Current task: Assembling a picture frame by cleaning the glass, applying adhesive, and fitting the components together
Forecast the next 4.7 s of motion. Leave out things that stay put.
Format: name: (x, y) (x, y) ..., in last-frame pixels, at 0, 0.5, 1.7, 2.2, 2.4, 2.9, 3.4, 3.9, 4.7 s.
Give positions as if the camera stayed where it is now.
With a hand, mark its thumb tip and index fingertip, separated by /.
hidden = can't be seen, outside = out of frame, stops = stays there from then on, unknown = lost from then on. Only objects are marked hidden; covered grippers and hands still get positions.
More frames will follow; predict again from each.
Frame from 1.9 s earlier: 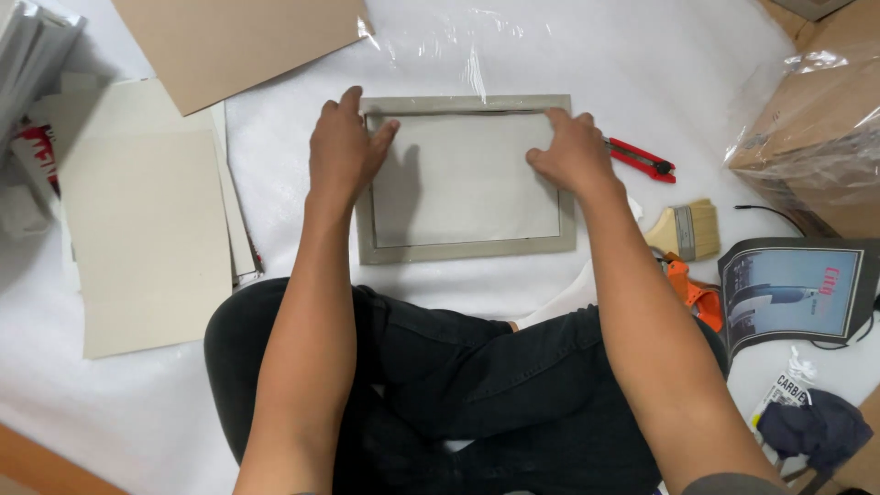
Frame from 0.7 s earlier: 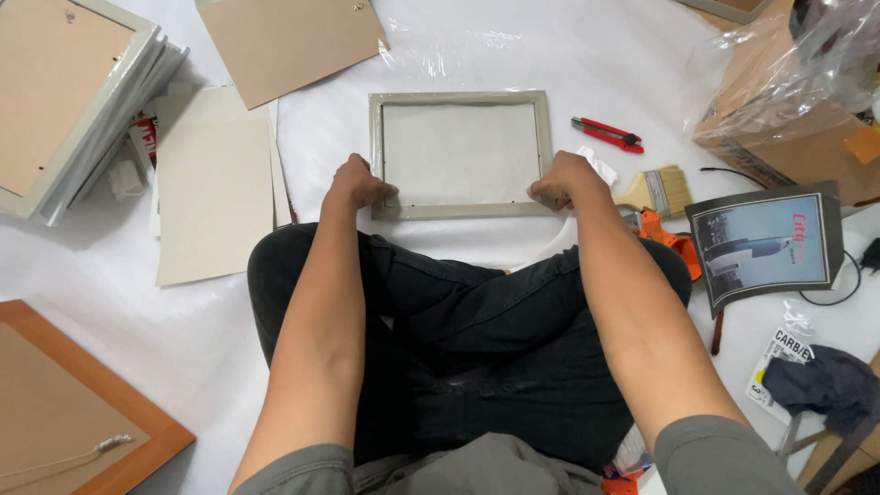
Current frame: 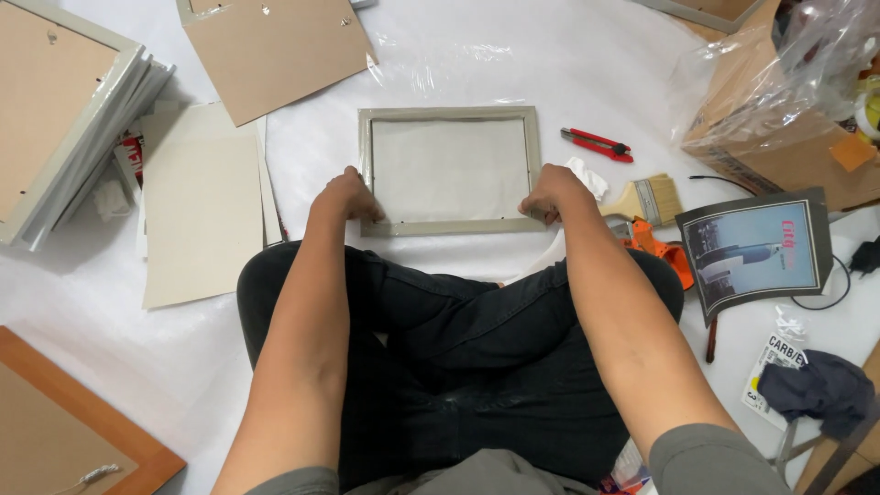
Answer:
city print with white back: (450, 170) (450, 170) (450, 170) (450, 170) (451, 175) (435, 116) (415, 48) (445, 164) (453, 172)
left hand: (382, 221)/(358, 189) (385, 183)/(355, 177) (387, 138)/(382, 114) (392, 143)/(376, 109) (393, 136)/(370, 101) (340, 70)/(329, 84) (381, 96)/(377, 94) (404, 149)/(408, 148) (396, 162)/(365, 153)
right hand: (525, 212)/(545, 200) (516, 169)/(538, 150) (466, 153)/(475, 137) (472, 154)/(472, 145) (474, 154)/(469, 146) (500, 92)/(486, 96) (504, 91)/(494, 97) (505, 141)/(514, 144) (523, 156)/(551, 164)

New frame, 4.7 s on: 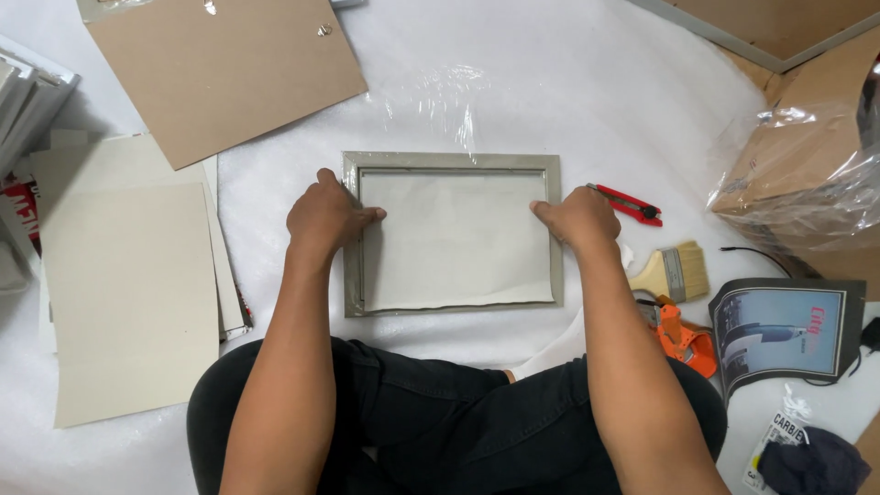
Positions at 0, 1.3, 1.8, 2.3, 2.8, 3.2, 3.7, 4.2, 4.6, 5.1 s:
city print with white back: (457, 239) (451, 229) (455, 219) (450, 218) (454, 217) (452, 227) (447, 226) (447, 250) stops
clear plastic film: (447, 107) (447, 107) (447, 107) (447, 107) (447, 107) (447, 107) (447, 107) (447, 107) (455, 113) (467, 161)
left hand: (381, 216)/(336, 197) (396, 209)/(349, 168) (450, 279)/(447, 246) (455, 286)/(443, 245) (455, 273)/(443, 247) (381, 218)/(329, 171) (372, 215)/(330, 183) (437, 120)/(436, 94) (432, 100)/(438, 83) (454, 163)/(452, 154)
right hand: (541, 210)/(570, 214) (524, 206)/(560, 203) (499, 256)/(493, 263) (488, 283)/(489, 286) (522, 267)/(530, 276) (496, 222)/(495, 183) (488, 219)/(494, 191) (483, 214)/(494, 187) (479, 213)/(489, 187) (512, 194)/(522, 169)

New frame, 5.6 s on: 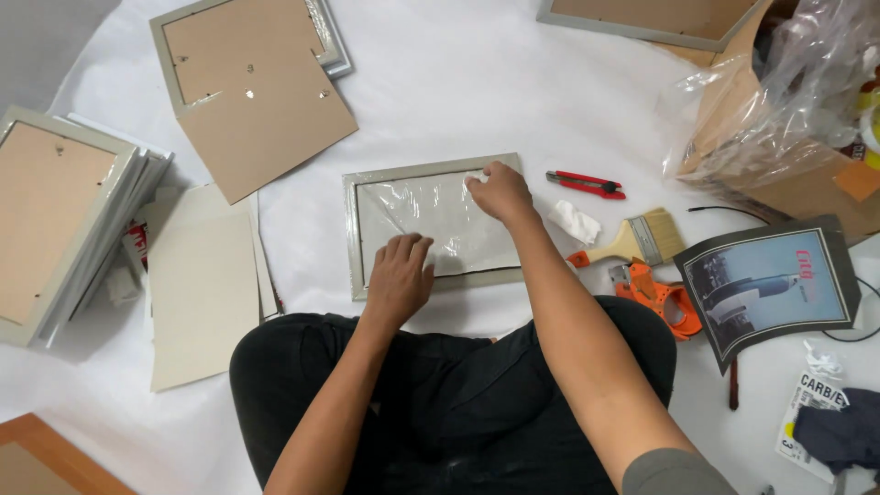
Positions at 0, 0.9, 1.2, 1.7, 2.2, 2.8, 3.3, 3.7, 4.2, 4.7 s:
clear plastic film: (430, 217) (446, 229) (432, 230) (439, 233) stops
left hand: (430, 268)/(429, 240) (417, 255)/(401, 237) (348, 242)/(335, 235) (437, 307)/(424, 249) (447, 327)/(439, 268) (433, 247)/(412, 215) (430, 240)/(398, 205) (431, 239)/(399, 204) (429, 242)/(397, 200) (436, 272)/(447, 267)
right hand: (472, 183)/(487, 175) (511, 266)/(510, 241) (519, 246)/(523, 228) (493, 256)/(487, 234) (455, 280)/(466, 232) (453, 244)/(471, 209) (454, 236)/(479, 201) (457, 234)/(478, 196) (454, 233)/(478, 191) (481, 269)/(471, 270)

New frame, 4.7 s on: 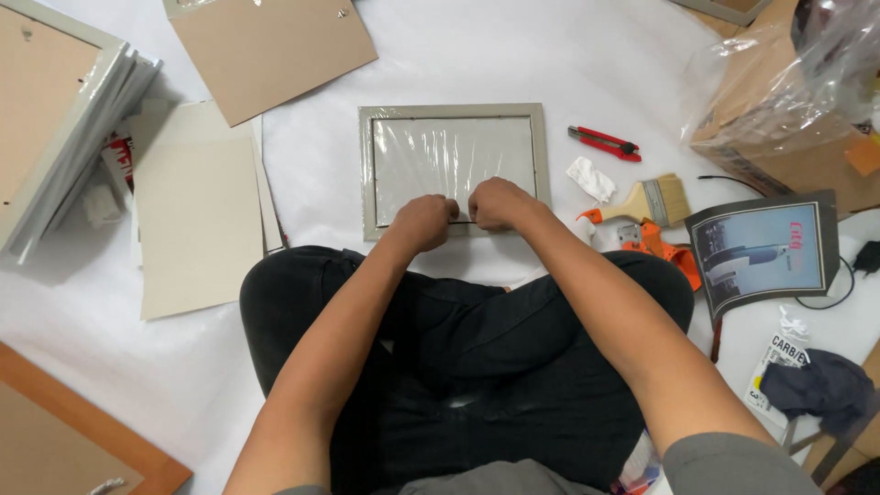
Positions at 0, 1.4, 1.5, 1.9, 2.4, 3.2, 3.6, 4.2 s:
city print with white back: (454, 169) (454, 169) (454, 169) (454, 169) (456, 181) (447, 80) outside (501, 19)
clear plastic film: (451, 162) (451, 162) (451, 162) (451, 162) (455, 179) (487, 99) (478, 56) (512, 62)
left hand: (441, 223)/(451, 221) (422, 270)/(424, 235) (423, 267)/(430, 230) (427, 252)/(426, 236) (433, 232)/(434, 229) outside/(413, 12) outside outside
right hand: (487, 220)/(477, 222) (510, 264)/(511, 226) (506, 266)/(504, 220) (499, 251)/(499, 227) (498, 228)/(498, 226) (566, 95)/(560, 95) (559, 82)/(551, 85) (552, 82)/(542, 86)

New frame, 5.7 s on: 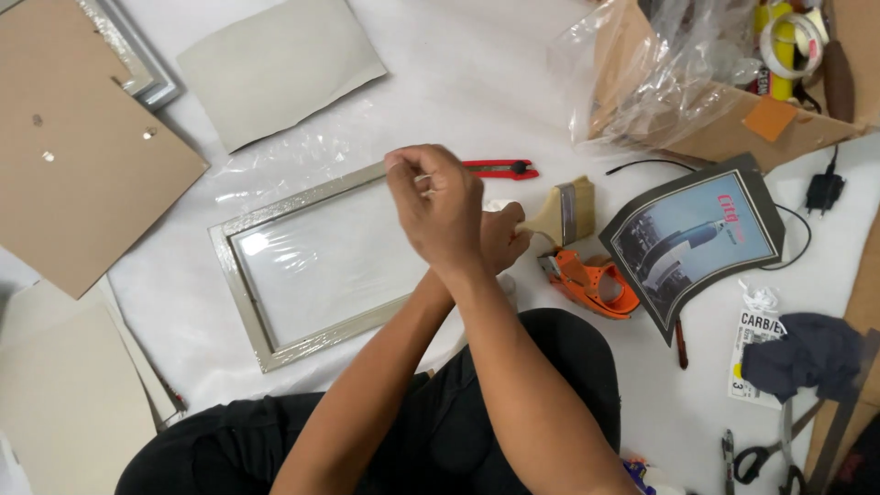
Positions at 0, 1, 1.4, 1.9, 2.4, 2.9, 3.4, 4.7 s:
clear plastic film: (303, 154) (207, 201) (194, 206) (198, 201) (214, 199) (230, 178) stops
paintbrush with orange-tipped handle: (555, 216) (221, 271) (323, 210) (244, 332) (421, 221) (365, 178) (277, 297) (361, 214)
left hand: (520, 234)/(512, 227) (193, 292)/(203, 291) (94, 259)/(164, 242) (74, 244)/(115, 230) (86, 241)/(128, 225) (124, 228)/(151, 222) (112, 226)/(139, 220) (119, 232)/(147, 226)
right hand: (391, 161)/(388, 162) (313, 295)/(308, 221) (323, 236)/(329, 213) (267, 346)/(244, 323) (425, 227)/(450, 216) (363, 203)/(355, 159) (271, 299)/(273, 277) (355, 226)/(349, 198)

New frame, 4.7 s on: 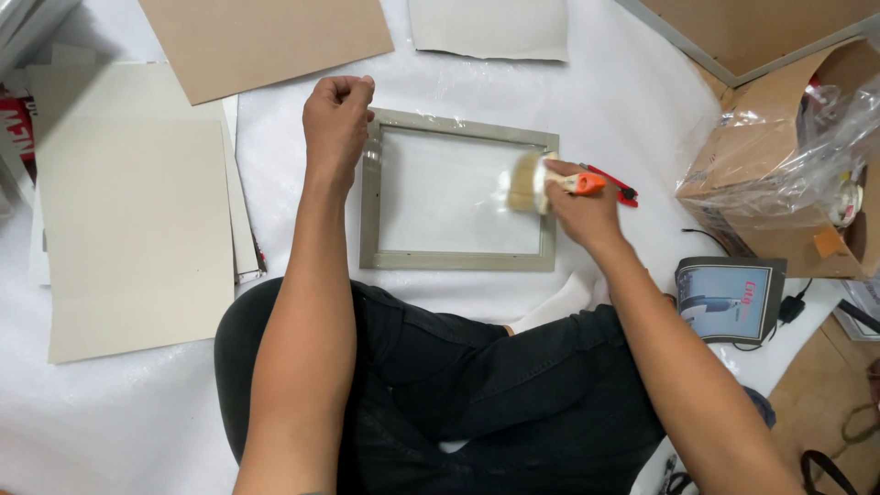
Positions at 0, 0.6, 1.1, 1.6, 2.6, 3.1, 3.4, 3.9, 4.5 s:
paintbrush with orange-tipped handle: (547, 183) (546, 197) (426, 233) (545, 218) (442, 157) (429, 223) (575, 202) (463, 208) (413, 167)
right hand: (551, 190)/(545, 166) (539, 213)/(533, 195) (428, 232)/(415, 220) (547, 221)/(538, 204) (440, 178)/(428, 159) (432, 224)/(419, 207) (580, 204)/(570, 191) (465, 211)/(456, 190) (414, 167)/(406, 146)

